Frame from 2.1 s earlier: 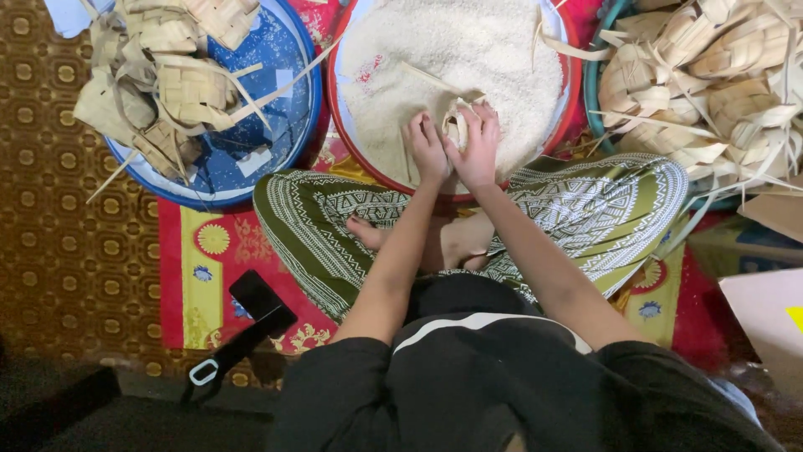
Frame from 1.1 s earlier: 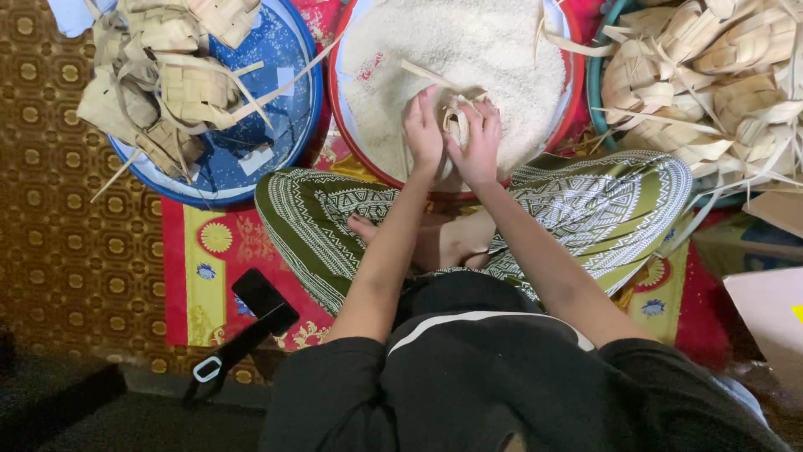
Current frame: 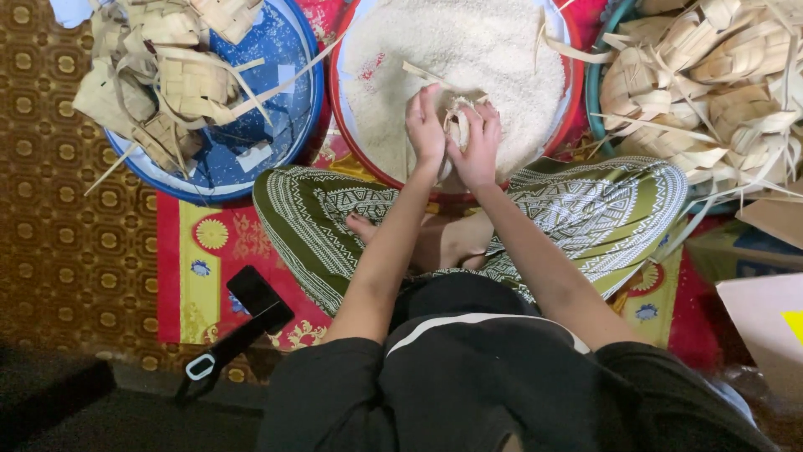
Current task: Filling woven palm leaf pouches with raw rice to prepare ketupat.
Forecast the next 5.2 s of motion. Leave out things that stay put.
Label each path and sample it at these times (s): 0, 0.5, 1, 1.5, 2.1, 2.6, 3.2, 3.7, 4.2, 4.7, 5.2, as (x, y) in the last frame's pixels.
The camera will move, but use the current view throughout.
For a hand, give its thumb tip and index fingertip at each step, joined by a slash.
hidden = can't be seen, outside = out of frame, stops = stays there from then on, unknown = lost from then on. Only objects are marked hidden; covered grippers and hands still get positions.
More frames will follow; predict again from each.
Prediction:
left hand: (433, 95)/(442, 86) (406, 104)/(420, 93) (461, 87)/(474, 80) (432, 103)/(429, 99) (416, 78)/(438, 76) (425, 111)/(424, 112) (457, 80)/(467, 77) (432, 120)/(433, 120) (416, 91)/(432, 88) (409, 103)/(403, 99) (421, 92)/(426, 90)

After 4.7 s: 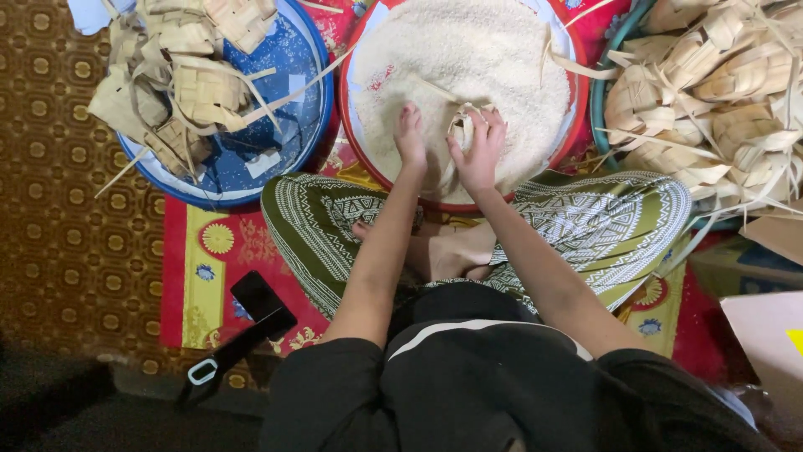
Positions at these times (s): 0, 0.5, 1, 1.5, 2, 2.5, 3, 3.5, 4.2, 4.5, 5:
left hand: (415, 110)/(408, 106) (426, 100)/(432, 98) (445, 98)/(448, 91) (423, 107)/(429, 105) (451, 95)/(468, 94) (437, 123)/(433, 123) (415, 104)/(434, 98) (423, 98)/(435, 89) (422, 117)/(424, 102) (450, 87)/(467, 79) (430, 119)/(433, 122)

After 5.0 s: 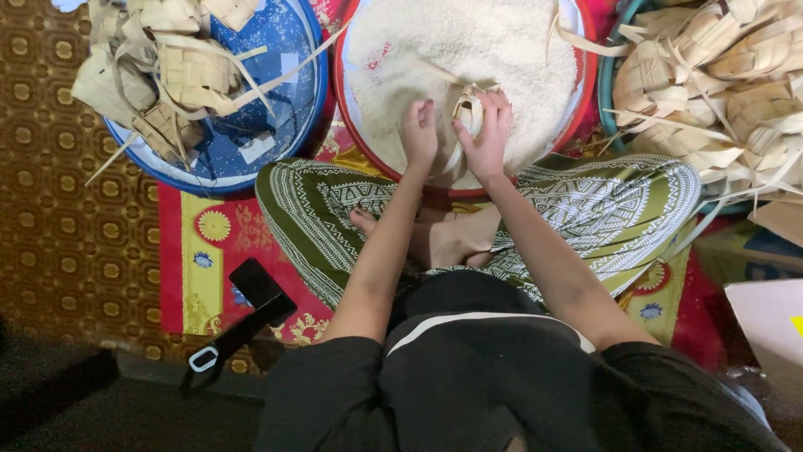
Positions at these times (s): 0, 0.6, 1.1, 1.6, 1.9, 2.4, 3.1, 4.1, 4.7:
woven palm leaf pouch: (472, 112) (473, 112) (471, 113) (471, 113) (476, 112) (475, 112) (473, 112) (482, 86) (481, 82)
left hand: (429, 99)/(433, 102) (433, 76)/(444, 73) (424, 92)/(432, 89) (428, 92)/(429, 86) (468, 76)/(474, 59) (456, 106)/(458, 97) (467, 192)/(470, 138) (263, 199)/(248, 195) (279, 227)/(274, 222)
right hand: (453, 119)/(475, 88) (455, 120)/(472, 90) (454, 122)/(473, 90) (453, 122)/(473, 90) (455, 124)/(476, 91) (457, 123)/(474, 90) (453, 119)/(472, 90) (464, 97)/(481, 64) (467, 98)/(482, 64)

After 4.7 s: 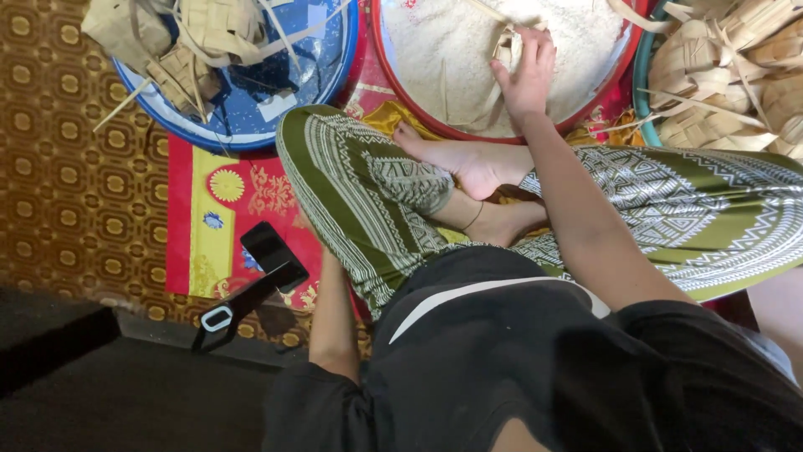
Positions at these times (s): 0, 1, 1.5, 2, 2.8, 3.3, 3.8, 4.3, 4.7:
left hand: (291, 193)/(287, 188) (283, 172)/(289, 174) (481, 144)/(480, 142) (499, 147)/(493, 146) (480, 48)/(479, 49) (444, 21)/(456, 28) (506, 1)/(522, 8) (446, 34)/(462, 39) outside
right hand: (495, 65)/(515, 28) (481, 58)/(504, 22) (489, 60)/(512, 23) (492, 57)/(516, 22) (487, 62)/(513, 27) (483, 62)/(509, 32) stops

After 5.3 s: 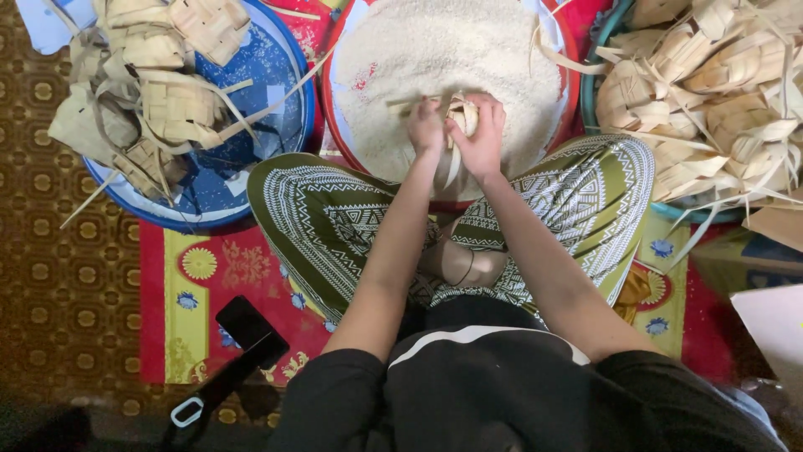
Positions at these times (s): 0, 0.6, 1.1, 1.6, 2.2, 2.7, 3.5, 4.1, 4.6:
woven palm leaf pouch: (463, 116) (464, 113) (465, 115) (465, 109) (470, 109) (471, 108) (466, 105) (464, 106) (481, 106)
left hand: (420, 97)/(429, 103) (433, 62)/(453, 67) (458, 88)/(450, 88) (464, 94)/(460, 82) (454, 90)/(455, 84) (461, 95)/(455, 85) (451, 84)/(453, 81) (445, 84)/(450, 79) (462, 98)/(456, 89)
right hand: (443, 118)/(464, 95) (444, 119)/(461, 95) (446, 118)/(461, 92) (443, 103)/(458, 93) (448, 114)/(475, 89) (442, 114)/(472, 87) (439, 121)/(456, 98) (440, 123)/(448, 98) (460, 112)/(486, 93)

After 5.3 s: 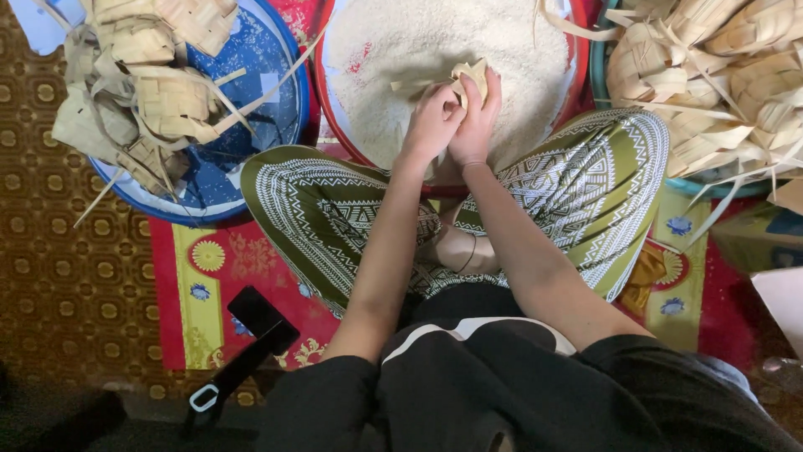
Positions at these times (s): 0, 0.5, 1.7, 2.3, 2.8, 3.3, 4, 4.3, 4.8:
left hand: (460, 112)/(454, 109) (410, 92)/(412, 92) (400, 73)/(401, 72) (421, 101)/(431, 100) (434, 68)/(404, 59) (401, 71)/(402, 75) (425, 43)/(452, 37) (407, 48)/(428, 43) (404, 74)/(422, 60)

